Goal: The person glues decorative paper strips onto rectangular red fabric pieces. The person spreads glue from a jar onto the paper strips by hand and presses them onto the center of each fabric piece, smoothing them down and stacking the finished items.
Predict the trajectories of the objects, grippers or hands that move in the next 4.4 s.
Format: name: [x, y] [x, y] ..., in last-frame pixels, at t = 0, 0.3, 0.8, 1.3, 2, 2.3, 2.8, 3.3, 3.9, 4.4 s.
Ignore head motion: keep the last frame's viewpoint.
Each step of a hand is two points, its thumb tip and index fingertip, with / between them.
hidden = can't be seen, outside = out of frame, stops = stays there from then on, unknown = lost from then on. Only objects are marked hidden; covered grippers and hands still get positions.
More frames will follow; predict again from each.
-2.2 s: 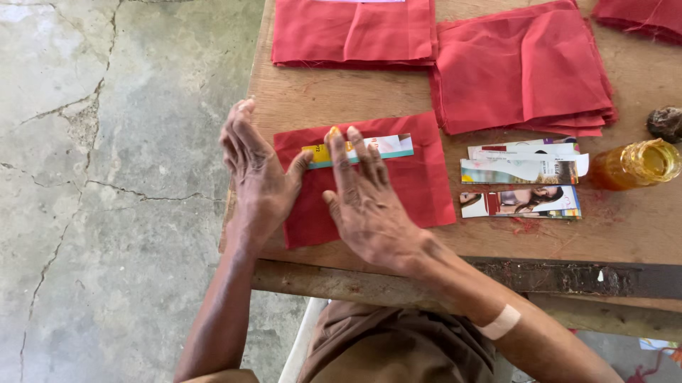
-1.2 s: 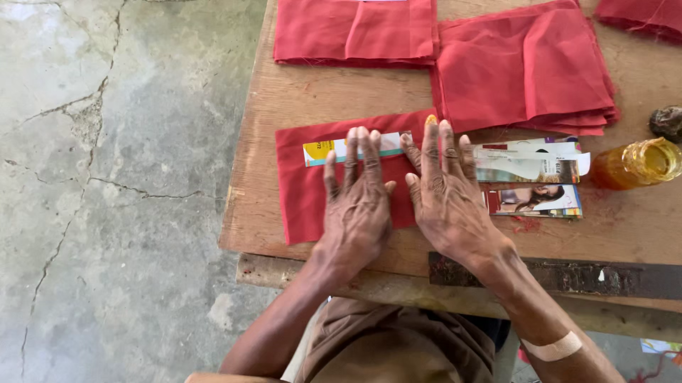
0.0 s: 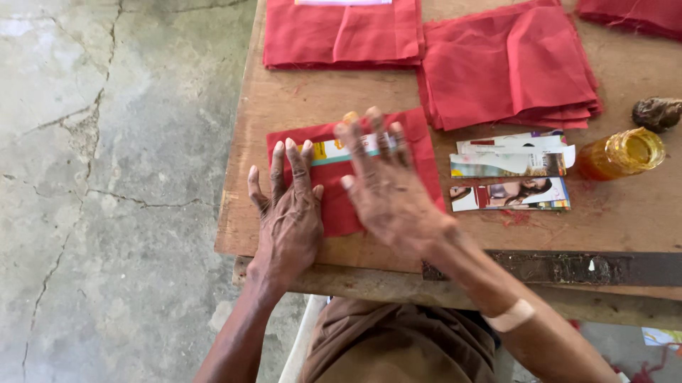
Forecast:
red fabric piece with yellow, white and teal strip: [347, 176] [347, 176] [347, 176] [347, 176] [347, 176] [357, 187] [332, 190] [323, 135] [408, 147] [488, 91]
left hand: [317, 190]/[296, 143] [314, 189]/[297, 136] [355, 180]/[331, 140] [317, 191]/[304, 143] [289, 173]/[250, 126] [298, 163]/[273, 106] [310, 140]/[243, 52] [258, 99]/[169, 32] [401, 135]/outside [335, 121]/[321, 54]
right hand: [342, 179]/[348, 121] [409, 163]/[432, 107] [401, 173]/[416, 120] [339, 184]/[340, 131] [386, 168]/[405, 111] [361, 166]/[354, 74] [331, 169]/[312, 48] [402, 130]/[431, 23] [393, 138]/outside [576, 30]/[569, 41]

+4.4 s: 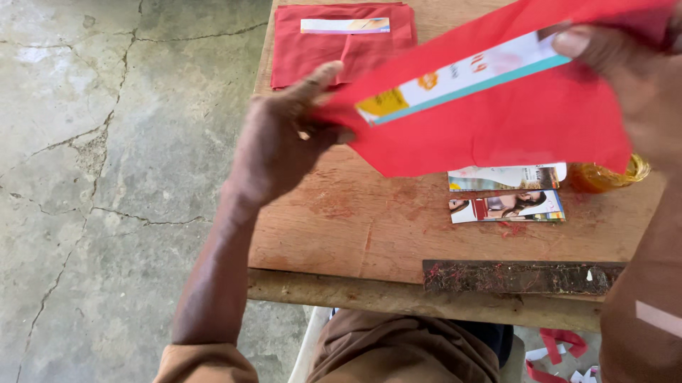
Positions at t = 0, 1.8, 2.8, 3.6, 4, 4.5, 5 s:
red fabric piece with yellow, white and teal strip: [490, 101] [365, 32] stops
paper strip printed with a woman: [504, 205] [504, 205] [504, 205] [518, 193] [518, 184] [523, 167] [519, 167]
left hand: [347, 127]/[337, 67] outside unknown
right hand: [570, 49]/[564, 59] [427, 63]/[430, 9] [552, 142]/[607, 80] [619, 217]/[678, 171] [626, 203]/[678, 162] [629, 204]/[643, 154] [624, 182]/[629, 138]

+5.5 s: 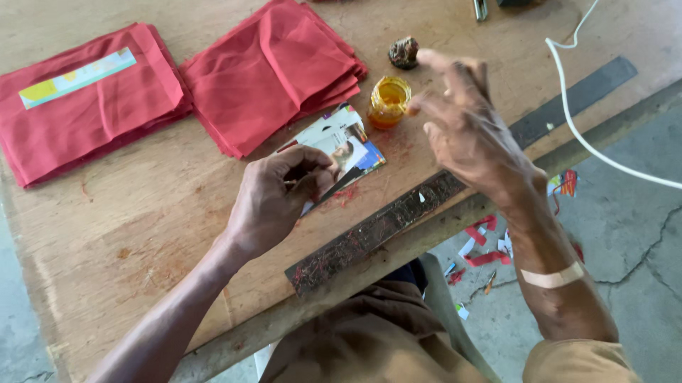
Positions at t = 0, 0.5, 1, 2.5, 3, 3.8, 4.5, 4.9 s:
paper strip printed with a woman: [336, 168] [401, 214] [397, 219] [386, 225] stops
left hand: [327, 176]/[328, 162] [389, 227]/[395, 212] [386, 238]/[391, 219] [317, 240]/[310, 219] [315, 243]/[309, 223] stops
right hand: [423, 123]/[405, 100] [450, 245]/[460, 175] [430, 268]/[439, 195] [423, 262]/[434, 194] [418, 271]/[406, 199] [398, 140]/[386, 100] [433, 230]/[439, 159] [426, 260]/[427, 183]

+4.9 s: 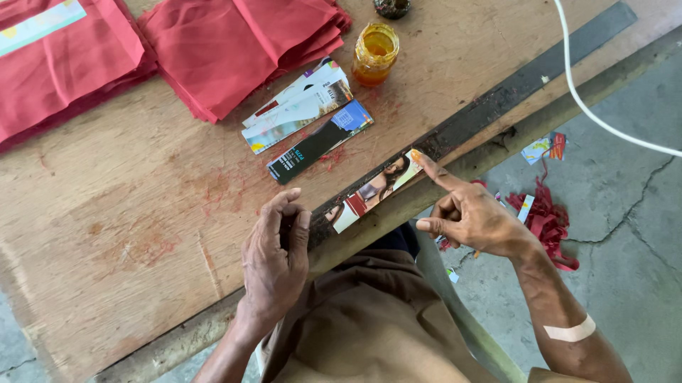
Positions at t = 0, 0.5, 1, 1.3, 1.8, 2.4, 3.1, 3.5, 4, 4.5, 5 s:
paper strip printed with a woman: [374, 190] [374, 190] [374, 190] [374, 190] [374, 190] [374, 190] [374, 190] [399, 180] [439, 158] [444, 150] [356, 223]
left hand: [304, 215]/[293, 193] [302, 212]/[293, 193] [300, 213]/[293, 192] [302, 215]/[294, 194] [300, 213]/[294, 193] [346, 241]/[339, 219] [343, 234]/[339, 225] [344, 230]/[334, 212] [341, 229]/[333, 205] [333, 217]/[323, 196] [204, 85]/[199, 81]
right hand: [418, 229]/[421, 149] [372, 262]/[354, 192] [377, 257]/[345, 206] [374, 258]/[347, 209] [402, 246]/[379, 197] [419, 229]/[384, 183] [398, 243]/[399, 193] [349, 219]/[347, 200] [451, 151]/[453, 147] [462, 163]/[477, 146] [369, 226]/[369, 212]

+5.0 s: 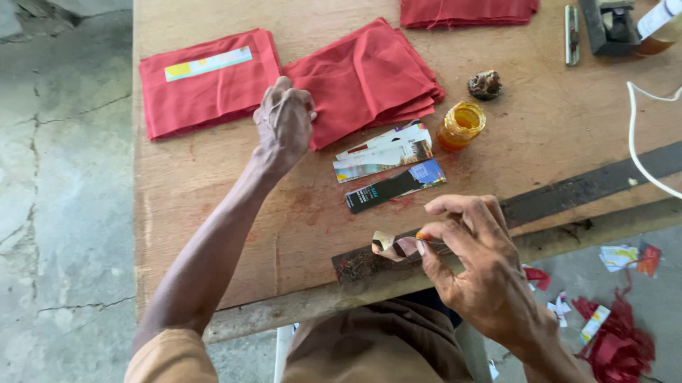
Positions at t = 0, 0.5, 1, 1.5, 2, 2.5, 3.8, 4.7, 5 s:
paper strip printed with a woman: [410, 244] [419, 239] [420, 233] [418, 237] [415, 236] [414, 232] [398, 227] [382, 213] [387, 216]
creased red fabric piece: [360, 82] [366, 74] [361, 77] [318, 129] [255, 188] [202, 208] stops
left hand: [310, 106]/[308, 102] [312, 92]/[309, 89] [306, 98]/[304, 81] [283, 162]/[253, 134] [243, 239]/[236, 201] [207, 231]/[190, 203] [214, 243]/[193, 242] [229, 253]/[204, 236] [321, 236]/[325, 211]
right hand: [421, 250]/[424, 237] [432, 247]/[436, 231] [435, 241]/[440, 225] [431, 240]/[437, 224] [430, 236]/[437, 219] [428, 235]/[433, 218] [412, 224]/[417, 208] [394, 215]/[404, 205] [401, 218]/[409, 208]

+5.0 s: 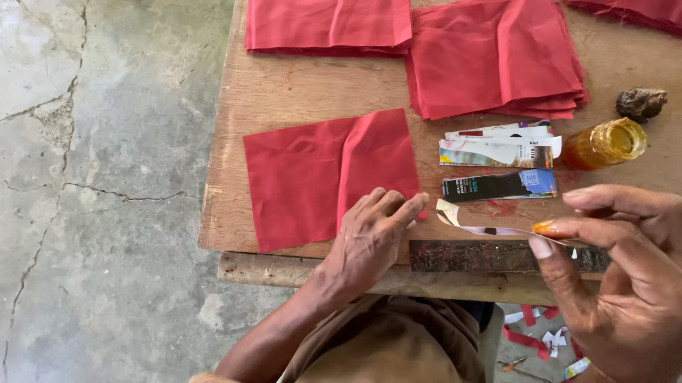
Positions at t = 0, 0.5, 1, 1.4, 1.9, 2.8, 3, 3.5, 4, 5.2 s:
paper strip printed with a woman: [509, 231] [520, 231] [489, 208] [358, 142] [338, 152] stops
creased red fabric piece: [332, 179] [348, 181] stops
left hand: [403, 223]/[419, 198] [429, 228]/[435, 195] [397, 241]/[404, 219] [299, 159]/[292, 162] [293, 169]/[287, 173] [269, 158]/[231, 127] [269, 167]/[213, 124] [272, 175]/[215, 126] [272, 176]/[221, 127] [295, 161]/[255, 114]
right hand: [534, 240]/[553, 233] [551, 241]/[574, 234] [548, 198]/[556, 187] [423, 140]/[425, 135] [381, 143]/[393, 144] [471, 110]/[482, 70] [442, 150]/[453, 102] [421, 168]/[443, 105] [425, 171]/[448, 108] [371, 182]/[392, 127]

